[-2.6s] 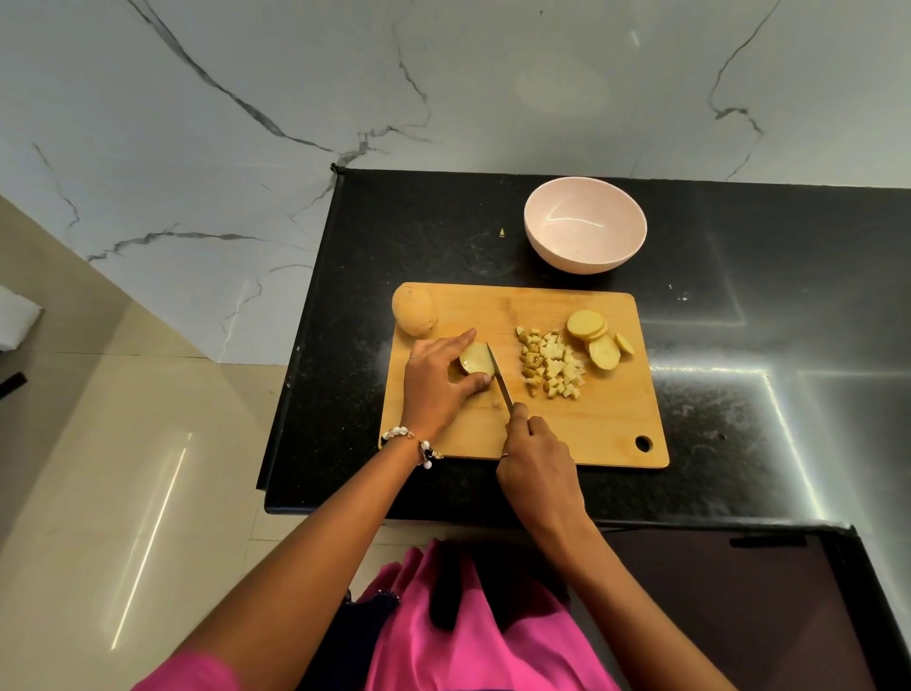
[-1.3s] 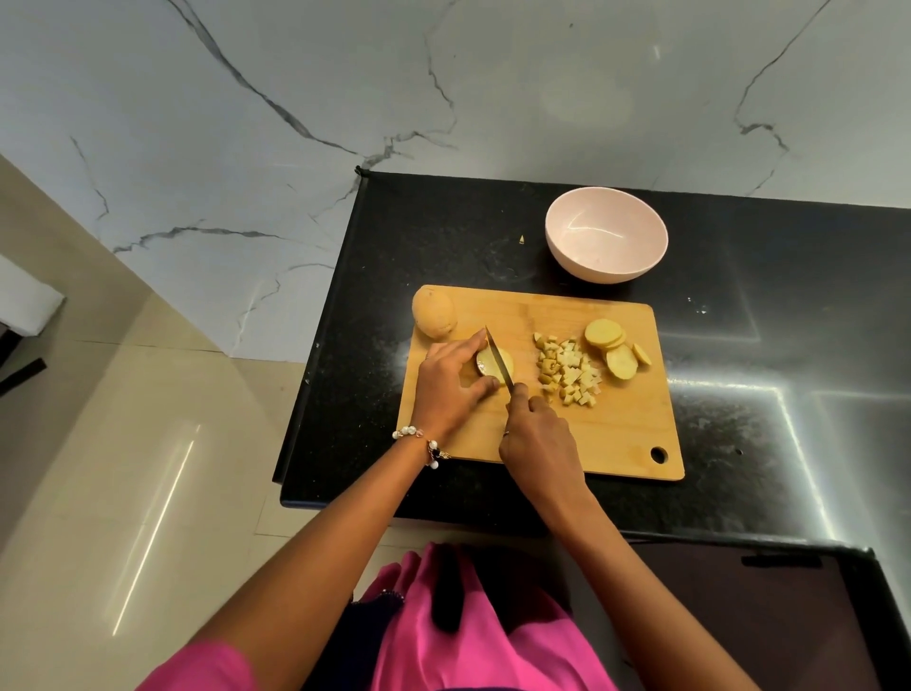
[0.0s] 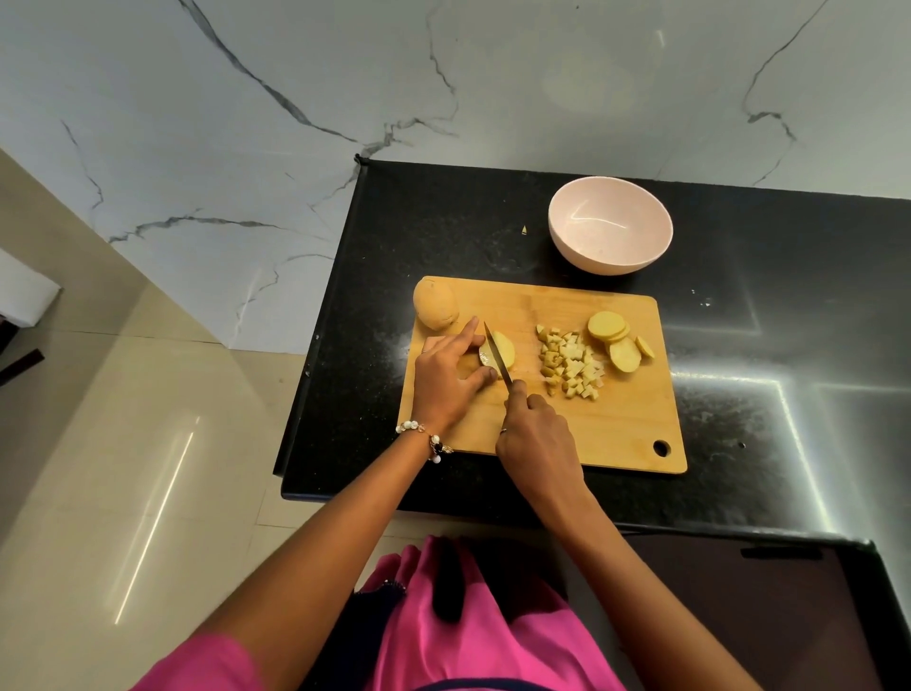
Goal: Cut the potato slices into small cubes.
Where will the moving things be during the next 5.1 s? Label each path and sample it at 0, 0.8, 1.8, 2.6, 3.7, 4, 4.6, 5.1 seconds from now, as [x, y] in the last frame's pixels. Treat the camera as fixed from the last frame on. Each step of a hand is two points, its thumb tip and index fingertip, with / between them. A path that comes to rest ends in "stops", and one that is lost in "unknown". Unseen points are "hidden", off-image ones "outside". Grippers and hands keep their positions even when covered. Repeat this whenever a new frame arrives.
small kitchen knife: [500, 362] [506, 371] [509, 390] [543, 353] [530, 363] [529, 349] [520, 362] [518, 353]
left hand: [495, 368]/[473, 315] [491, 366]/[470, 314] [491, 362]/[463, 312] [508, 366]/[476, 313] [508, 361]/[490, 316] [511, 360]/[499, 311] [516, 357]/[500, 320] [507, 362]/[495, 319]
right hand: [520, 411]/[521, 367] [523, 416]/[525, 377] [531, 436]/[531, 389] [553, 387]/[555, 361] [546, 411]/[548, 364] [543, 397]/[547, 356] [534, 427]/[537, 386] [536, 396]/[536, 360]

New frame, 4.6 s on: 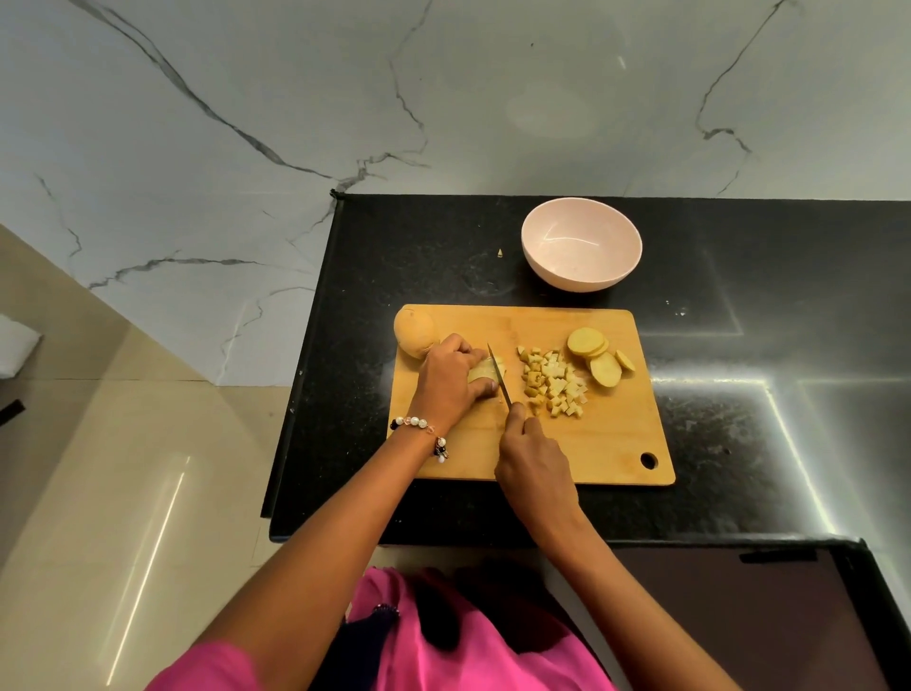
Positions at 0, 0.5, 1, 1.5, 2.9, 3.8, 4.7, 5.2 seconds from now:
small kitchen knife: [503, 385] [499, 377] [494, 376] [505, 406] [483, 385] [487, 396] [487, 409] [471, 396]
left hand: [498, 380]/[481, 344] [490, 386]/[475, 343] [488, 382]/[475, 344] [489, 384]/[475, 346] [469, 381]/[449, 329] [471, 381]/[447, 329] [466, 375]/[442, 329] [419, 367]/[435, 344]
right hand: [520, 449]/[521, 408] [520, 418]/[518, 382] [514, 415]/[511, 379] [527, 459]/[526, 408] [501, 428]/[501, 381] [507, 443]/[509, 392] [507, 453]/[509, 404] [491, 444]/[492, 398]

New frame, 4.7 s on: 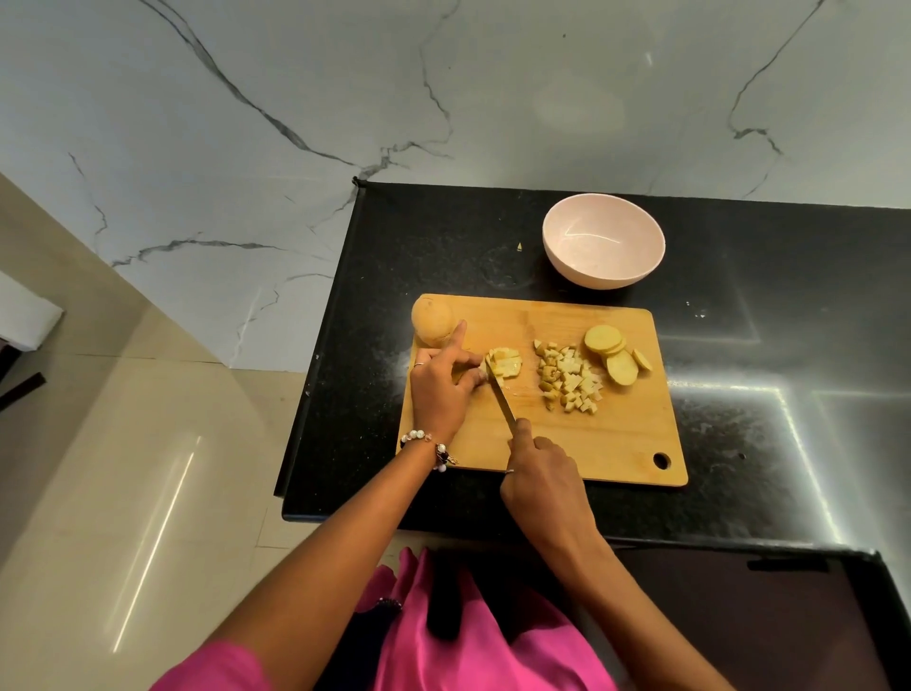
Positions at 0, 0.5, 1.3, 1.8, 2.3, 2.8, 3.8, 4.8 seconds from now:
small kitchen knife: [503, 400] [487, 387] [565, 379] [634, 378] [645, 384] [636, 374] [642, 364] [640, 364]
potato slice: [501, 365] [502, 366] [575, 364] hidden hidden hidden hidden hidden
left hand: [482, 366]/[460, 319] [436, 356]/[453, 334] [456, 351]/[468, 334] [576, 318]/[585, 303] [599, 356]/[626, 317] [605, 358]/[614, 314] [602, 361]/[612, 311] [614, 353]/[618, 307]
right hand: [521, 445]/[524, 397] [505, 436]/[507, 390] [579, 436]/[587, 390] [645, 407]/[631, 399] [655, 414]/[654, 398] [644, 400]/[645, 382] [648, 389]/[641, 373] [650, 387]/[640, 382]

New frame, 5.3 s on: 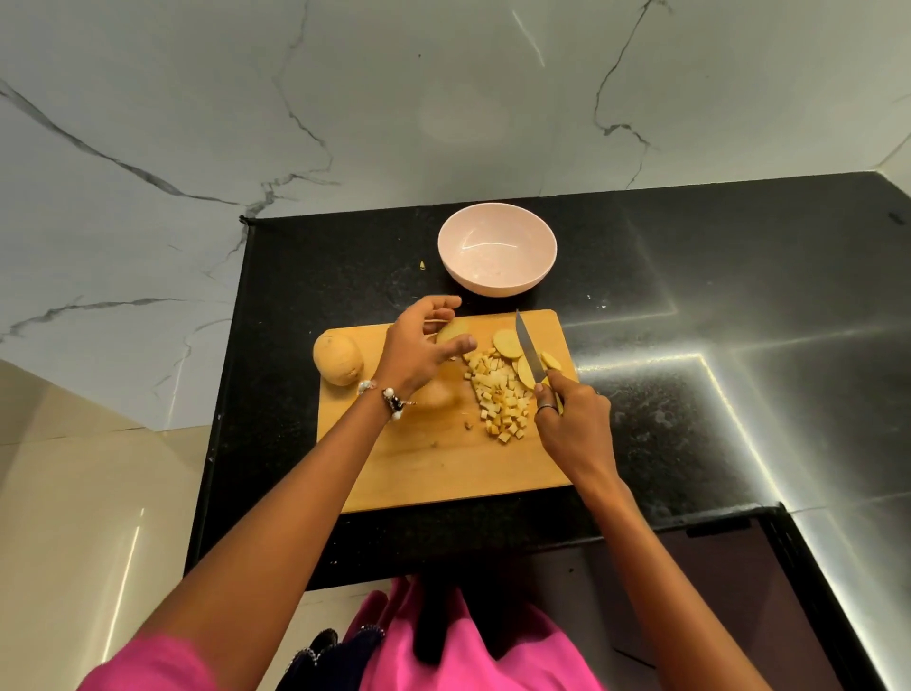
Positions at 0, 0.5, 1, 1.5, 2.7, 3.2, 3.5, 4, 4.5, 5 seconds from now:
small kitchen knife: [532, 356] [438, 404] [453, 411] [486, 423] [431, 393] [440, 421] [428, 399] [434, 426] [421, 395] [423, 414]
potato slice: [453, 335] [401, 385] [399, 390] [401, 392] [415, 390] stops
left hand: [478, 341]/[459, 301] [419, 408]/[410, 335] [418, 401]/[396, 348] [417, 402]/[393, 346] [427, 404]/[396, 346] [428, 406]/[396, 345] [427, 406]/[392, 345] [426, 404]/[393, 347] [409, 402]/[393, 358] [413, 399]/[383, 351]
right hand: [544, 382]/[537, 379] [452, 432]/[454, 407] [465, 445]/[468, 420] [497, 465]/[504, 441] [448, 440]/[445, 409] [460, 474]/[459, 433] [447, 442]/[444, 412] [452, 479]/[452, 432] [437, 433]/[436, 407] [442, 463]/[441, 420]

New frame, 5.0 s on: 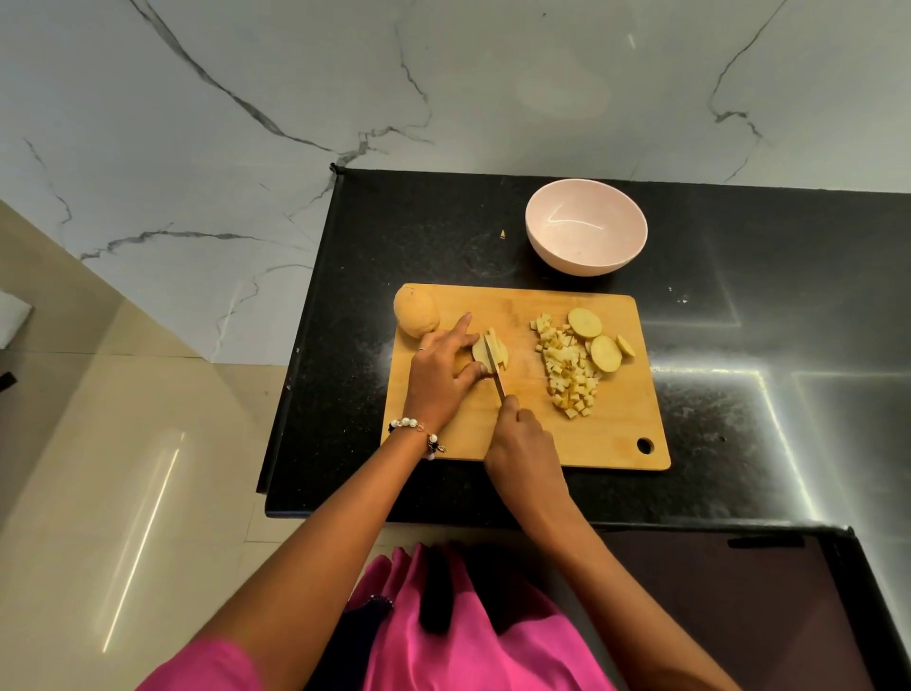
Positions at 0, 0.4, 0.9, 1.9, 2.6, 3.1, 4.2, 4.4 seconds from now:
small kitchen knife: [497, 376] [496, 363] [495, 365] [514, 365] [489, 358] [520, 354] [533, 349] [532, 351]
left hand: [485, 361]/[463, 311] [484, 362]/[452, 308] [484, 361]/[449, 308] [482, 362]/[450, 309] [479, 358]/[447, 311] [469, 358]/[477, 336] [523, 365]/[494, 310] [519, 368]/[489, 308]
right hand: [511, 425]/[512, 385] [509, 408]/[507, 383] [508, 407]/[507, 380] [528, 407]/[523, 399] [502, 396]/[499, 374] [530, 391]/[526, 370] [544, 373]/[536, 361] [543, 375]/[536, 363]

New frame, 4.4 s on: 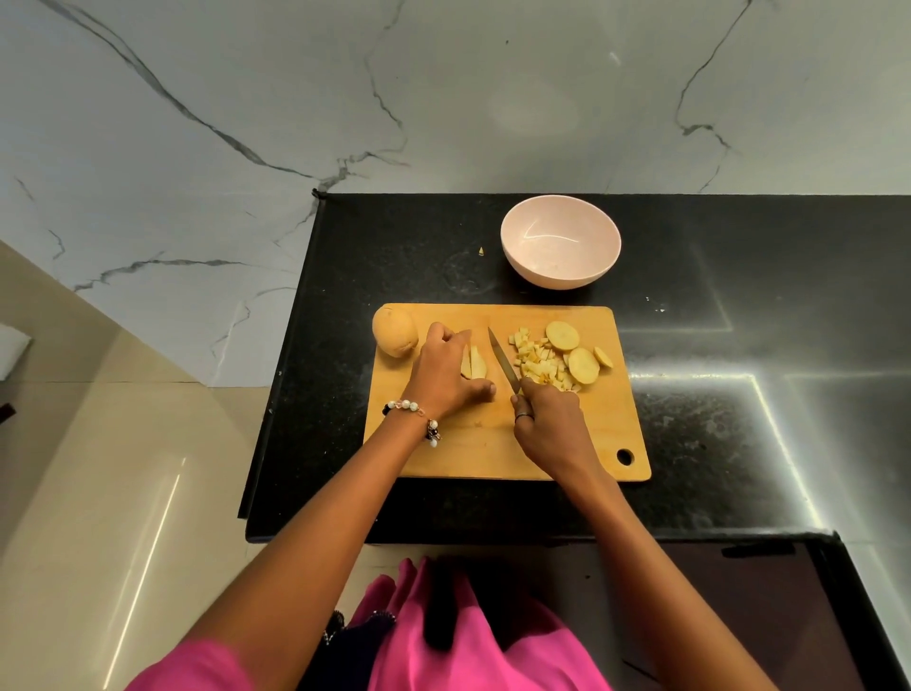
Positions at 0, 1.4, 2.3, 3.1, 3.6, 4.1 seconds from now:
small kitchen knife: [507, 366] [492, 377] [484, 377] [479, 382] [482, 404] [472, 378]
left hand: [497, 384]/[466, 325] [480, 382]/[467, 341] [473, 382]/[464, 346] [470, 380]/[462, 349] [473, 379]/[463, 352] [461, 381]/[454, 335]
right hand: [518, 390]/[512, 378] [503, 412]/[503, 381] [499, 423]/[500, 391] [494, 426]/[494, 388] [504, 457]/[505, 408] [490, 424]/[492, 383]

